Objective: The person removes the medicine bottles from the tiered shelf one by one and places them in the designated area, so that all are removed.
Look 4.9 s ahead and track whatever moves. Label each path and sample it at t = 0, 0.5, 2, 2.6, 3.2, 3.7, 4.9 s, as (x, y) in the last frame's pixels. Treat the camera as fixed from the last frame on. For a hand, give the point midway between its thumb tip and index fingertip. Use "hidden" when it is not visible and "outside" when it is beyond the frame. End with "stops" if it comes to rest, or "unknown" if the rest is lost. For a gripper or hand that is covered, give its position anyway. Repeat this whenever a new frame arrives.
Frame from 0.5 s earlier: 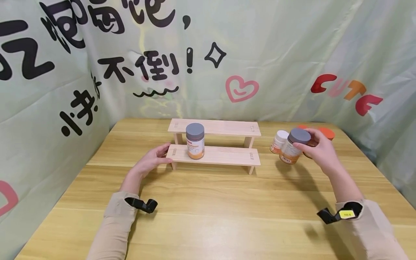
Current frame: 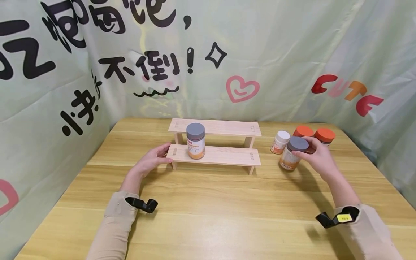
right hand: (302, 145) (301, 147) (274, 118) (238, 121) (215, 125) (206, 129) (200, 134)

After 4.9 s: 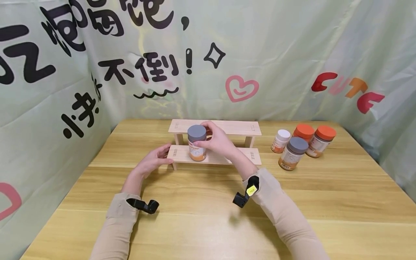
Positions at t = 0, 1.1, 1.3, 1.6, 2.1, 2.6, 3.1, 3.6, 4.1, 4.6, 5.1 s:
gray-lidded medicine bottle with white and orange label: (198, 143) (221, 143) (227, 141) (239, 137) (267, 126) (292, 121) (318, 119) (330, 128) (333, 140) (325, 153) (319, 158)
right hand: (200, 135) (224, 133) (232, 131) (245, 126) (274, 114) (301, 109) (329, 107) (343, 117) (344, 132) (336, 143) (332, 148)

